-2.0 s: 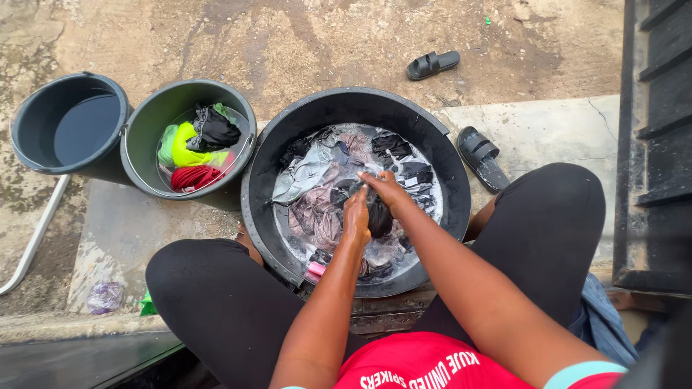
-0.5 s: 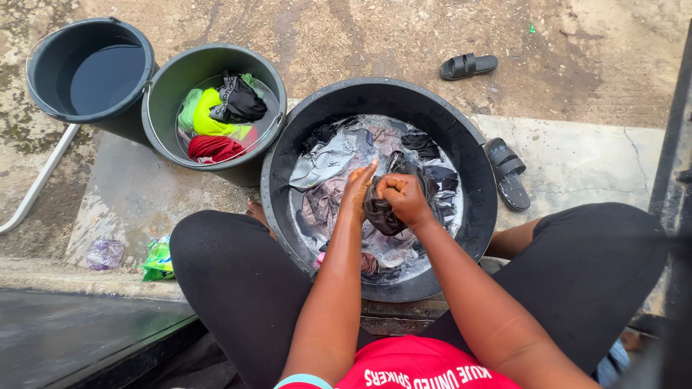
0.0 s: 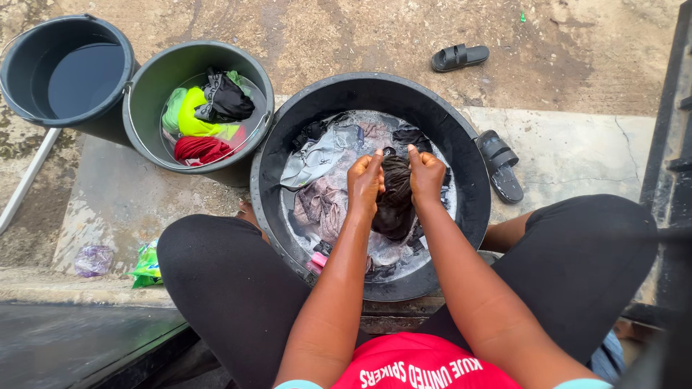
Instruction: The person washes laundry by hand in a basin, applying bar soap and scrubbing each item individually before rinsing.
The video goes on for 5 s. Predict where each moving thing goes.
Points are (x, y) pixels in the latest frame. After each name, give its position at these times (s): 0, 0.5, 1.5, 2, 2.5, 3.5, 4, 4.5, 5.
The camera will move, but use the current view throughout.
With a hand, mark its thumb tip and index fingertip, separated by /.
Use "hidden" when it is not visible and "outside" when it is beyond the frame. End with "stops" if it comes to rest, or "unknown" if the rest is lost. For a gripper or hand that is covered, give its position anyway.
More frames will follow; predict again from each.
dark garment with neon green trim: (395, 199) (389, 197) (378, 200) (359, 190) (367, 181) (373, 190) (374, 196) (376, 197) (386, 168)
pink bar of soap: (317, 261) (317, 261) (317, 261) (317, 261) (317, 261) (335, 251) (352, 256) (345, 245) (359, 157)
left hand: (380, 151)/(380, 170) (383, 217)/(367, 189) (354, 158)/(369, 152) (312, 142)/(322, 137) (310, 139)/(317, 122) (318, 157)/(324, 152) (348, 197)/(356, 204) (349, 206)/(351, 205) (355, 175)/(380, 173)
right hand: (410, 145)/(414, 169) (391, 166)/(402, 163) (387, 185)/(379, 145) (381, 198)/(384, 184) (411, 172)/(413, 164) (336, 269)/(330, 248) (351, 279)/(352, 265) (353, 270)/(352, 270) (347, 196)/(334, 158)

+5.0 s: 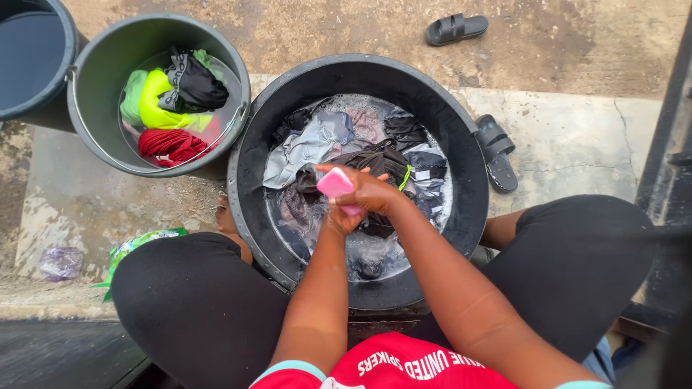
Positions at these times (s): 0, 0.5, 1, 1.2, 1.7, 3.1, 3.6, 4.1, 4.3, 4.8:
dark garment with neon green trim: (373, 168) (338, 192) (370, 196) (358, 185) (367, 198) (371, 216) (382, 199) (367, 213) (373, 188) (375, 225)
pink bar of soap: (338, 188) (398, 222) (432, 200) (444, 213) stops
left hand: (341, 176)/(367, 172) (342, 193)/(387, 183) (358, 204)/(383, 197) (347, 198)/(380, 191) (369, 194)/(382, 193) (346, 185)/(358, 191) (346, 181)/(354, 192) (350, 179)/(355, 191) (347, 179)/(353, 190) (343, 167)/(347, 184)
right hand: (331, 206)/(317, 164) (360, 182)/(380, 166) (404, 173)/(420, 161) (379, 171)/(387, 157) (368, 163)/(355, 182) (359, 184)/(367, 202) (339, 222)/(350, 226) (358, 179)/(363, 197) (347, 196)/(355, 208) (365, 178)/(369, 178)

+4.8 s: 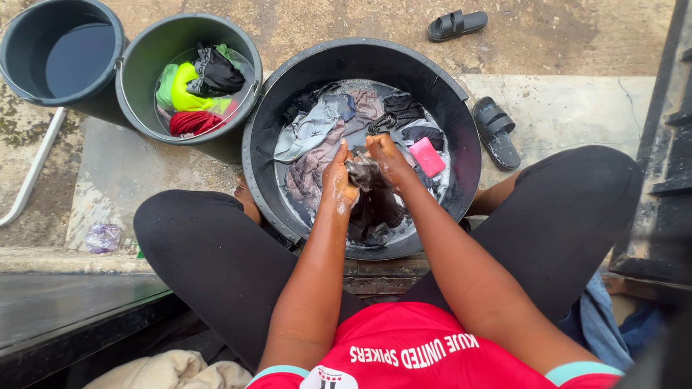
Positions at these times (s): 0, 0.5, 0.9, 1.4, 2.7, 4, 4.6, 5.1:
dark garment with neon green trim: (371, 194) (380, 191) (367, 180) (373, 182) (370, 166) (345, 149) (353, 172) (366, 180)
left hand: (342, 141)/(346, 157) (364, 170)/(371, 186) (359, 171)/(367, 179) (364, 149)/(366, 175) (378, 189)/(374, 179) (342, 145)/(328, 133) (344, 186)/(339, 161) (354, 180)/(347, 175)
right hand: (360, 146)/(365, 148) (372, 140)/(376, 154) (360, 154)/(366, 172) (373, 150)/(372, 171) (384, 146)/(371, 163) (355, 140)/(360, 121) (357, 185)/(361, 169) (366, 213)/(373, 201)

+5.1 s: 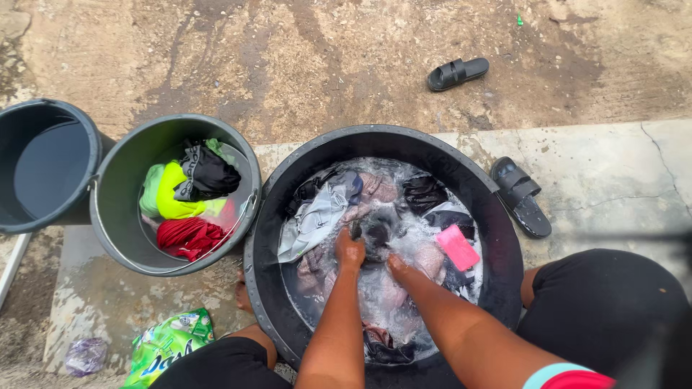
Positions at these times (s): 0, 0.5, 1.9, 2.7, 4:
dark garment with neon green trim: (374, 236) (365, 232) (392, 260) (390, 267) (361, 238)
left hand: (361, 238)/(353, 231) (371, 223)/(365, 226) (364, 235)/(379, 233) (381, 230)/(370, 222) (357, 252)/(349, 227)
right hand: (378, 275)/(384, 258) (385, 217)/(376, 226) (390, 262)/(374, 232) (394, 217)/(396, 214) (364, 256)/(373, 241)

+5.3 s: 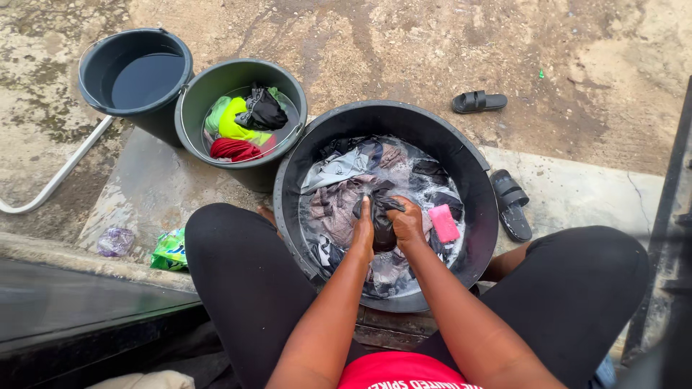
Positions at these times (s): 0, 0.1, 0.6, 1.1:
dark garment with neon green trim: (382, 219) (374, 230) (392, 226) (396, 211)
left hand: (362, 197)/(372, 208) (361, 199)/(376, 208) (399, 197)/(396, 201) (386, 193)/(372, 197)
right hand: (387, 213)/(384, 202) (376, 224)/(374, 217) (401, 180)/(389, 184) (419, 182)/(418, 168)

